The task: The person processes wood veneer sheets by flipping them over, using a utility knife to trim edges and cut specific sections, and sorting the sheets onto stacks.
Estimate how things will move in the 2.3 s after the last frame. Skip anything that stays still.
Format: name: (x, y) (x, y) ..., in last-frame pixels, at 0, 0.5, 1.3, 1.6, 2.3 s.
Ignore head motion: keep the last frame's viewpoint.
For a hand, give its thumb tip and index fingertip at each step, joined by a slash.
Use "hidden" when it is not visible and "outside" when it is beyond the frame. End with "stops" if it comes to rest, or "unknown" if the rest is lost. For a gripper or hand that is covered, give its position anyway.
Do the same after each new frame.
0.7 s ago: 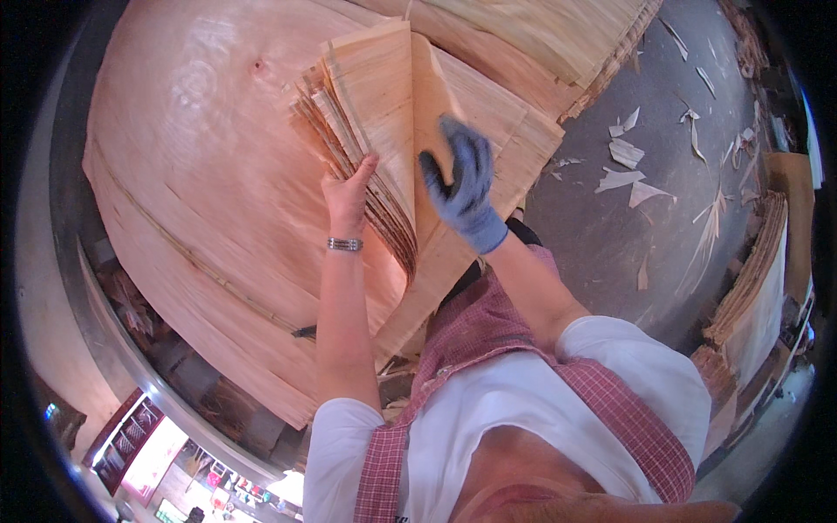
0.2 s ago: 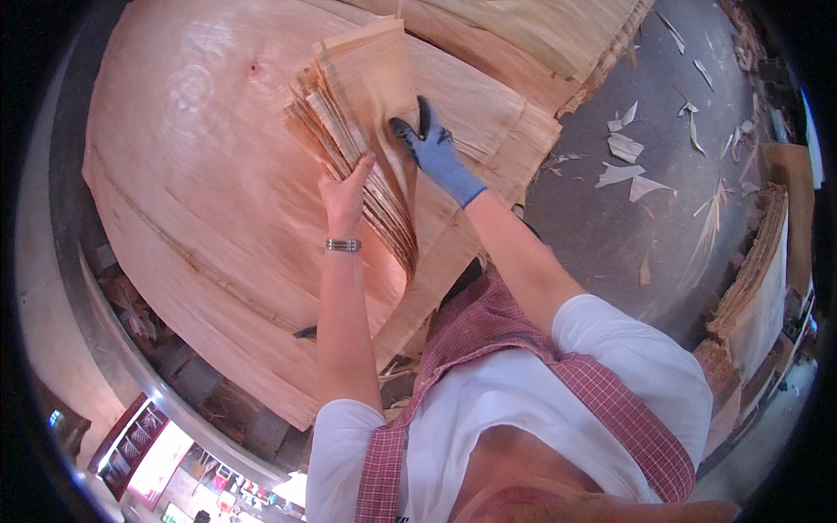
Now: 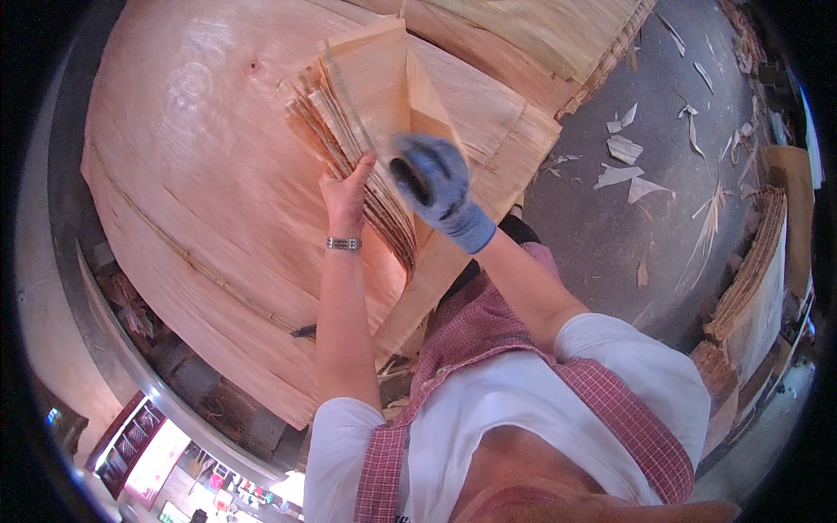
thin wood veneer sheet: hidden hidden hidden (385, 90) (468, 111)
right hand: (391, 173)/(412, 122) (400, 128)/(432, 98) (388, 171)/(409, 123) (378, 122)/(415, 96) (384, 120)/(416, 93)

